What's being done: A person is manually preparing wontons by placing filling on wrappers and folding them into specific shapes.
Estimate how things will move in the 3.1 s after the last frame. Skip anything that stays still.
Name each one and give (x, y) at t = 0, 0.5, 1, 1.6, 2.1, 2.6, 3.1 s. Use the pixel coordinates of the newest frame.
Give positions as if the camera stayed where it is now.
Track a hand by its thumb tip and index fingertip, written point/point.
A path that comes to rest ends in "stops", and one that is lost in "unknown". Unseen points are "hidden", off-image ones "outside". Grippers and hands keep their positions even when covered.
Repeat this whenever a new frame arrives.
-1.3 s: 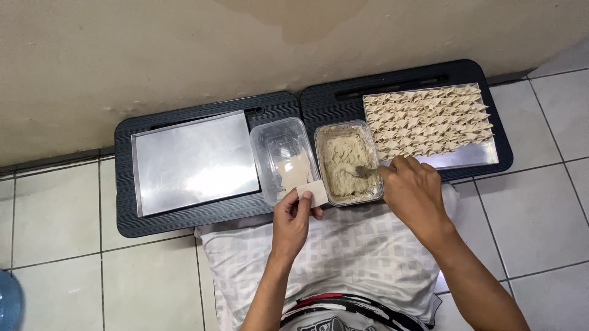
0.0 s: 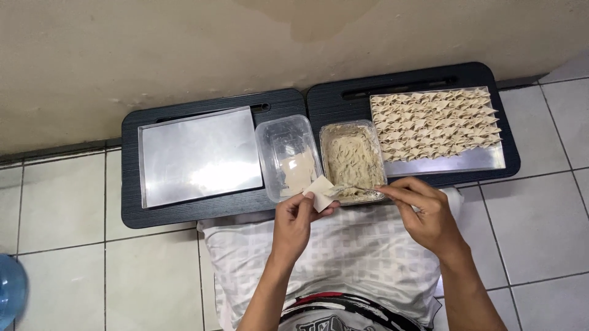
metal fork: (363, 189) (364, 192) (368, 197) (366, 195) (369, 193) (371, 195) (370, 200)
right hand: (394, 195)/(377, 190) (406, 193)/(384, 194) (418, 213)/(388, 196) (418, 214)/(391, 198) (422, 211)/(397, 195) (420, 211)/(395, 195) (420, 215)/(394, 202)

